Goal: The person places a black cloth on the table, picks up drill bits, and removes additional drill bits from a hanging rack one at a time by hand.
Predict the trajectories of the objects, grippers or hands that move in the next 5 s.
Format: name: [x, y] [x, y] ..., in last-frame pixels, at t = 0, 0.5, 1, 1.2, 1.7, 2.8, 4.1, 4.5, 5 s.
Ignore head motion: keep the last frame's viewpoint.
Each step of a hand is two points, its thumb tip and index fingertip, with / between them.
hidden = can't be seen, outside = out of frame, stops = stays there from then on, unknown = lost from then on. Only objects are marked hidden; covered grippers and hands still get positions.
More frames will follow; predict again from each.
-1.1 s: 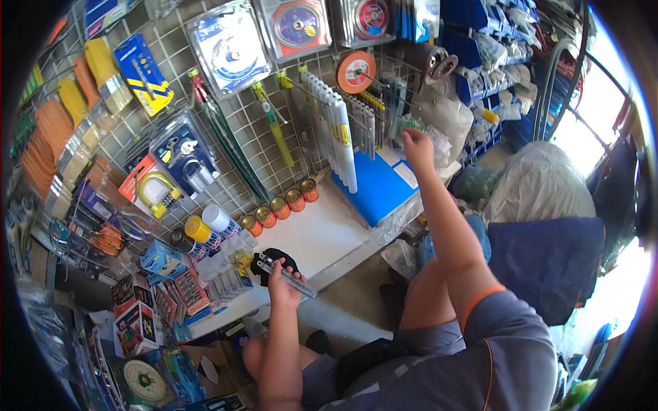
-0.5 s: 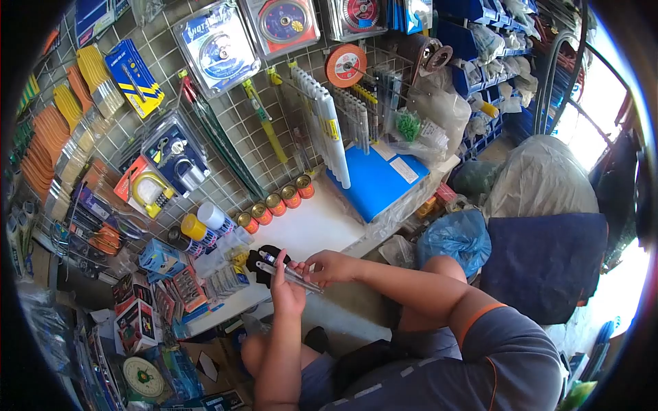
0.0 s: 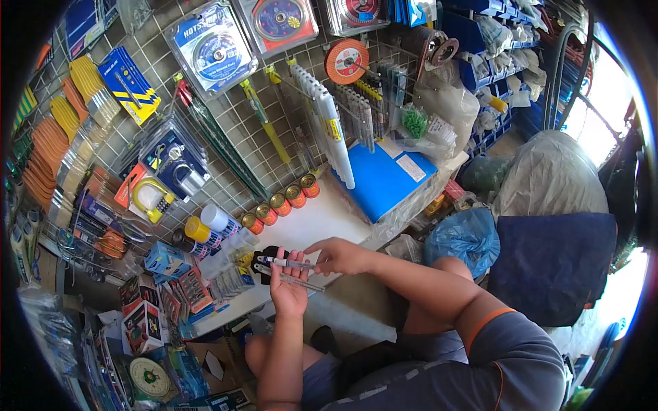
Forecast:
drill bit in clear tube: [287, 263] [314, 235] [351, 150] [381, 144] [425, 122] [399, 111] hidden hidden hidden
drill bit in clear tube: [292, 279] [294, 285] [294, 280] [294, 281] [294, 282] [303, 277] [298, 282] [284, 296] [404, 126]
left hand: [270, 264]/[281, 249] [267, 267]/[281, 261] [274, 264]/[287, 259] [275, 264]/[288, 259] [276, 265]/[290, 260] [288, 260]/[302, 258] [279, 268]/[292, 267] [266, 291]/[265, 272] [254, 299]/[258, 290]
right hand: [319, 273]/[308, 253] [351, 211]/[343, 205] [383, 178]/[372, 169] [401, 159]/[387, 161] [430, 150]/[422, 150] [405, 133]/[405, 135] [389, 145]/[390, 137] [313, 306]/[304, 304] [395, 158]/[395, 143]

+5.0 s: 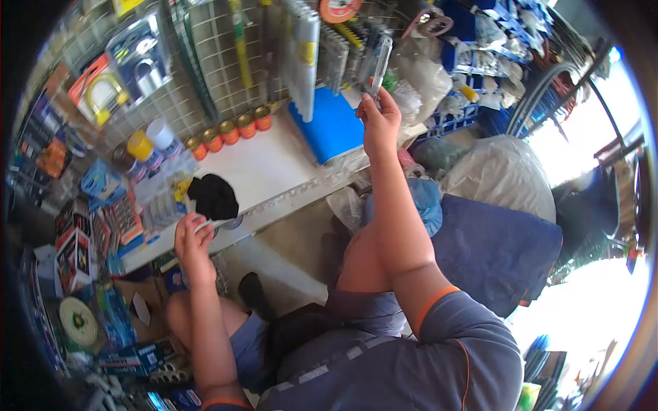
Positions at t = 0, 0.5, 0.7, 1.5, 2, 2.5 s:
drill bit in clear tube: [380, 69] [397, 77] [398, 77] [376, 63] [366, 56] [364, 53]
left hand: [187, 222]/[193, 214] [208, 213]/[215, 207] [217, 210]/[223, 205] [246, 193]/[253, 196] [235, 186]/[249, 195] [233, 185]/[249, 194]
right hand: [363, 96]/[366, 83] [393, 97]/[395, 92] [395, 95]/[396, 91] [372, 78]/[375, 75] [365, 67]/[367, 68] [364, 67]/[362, 68]

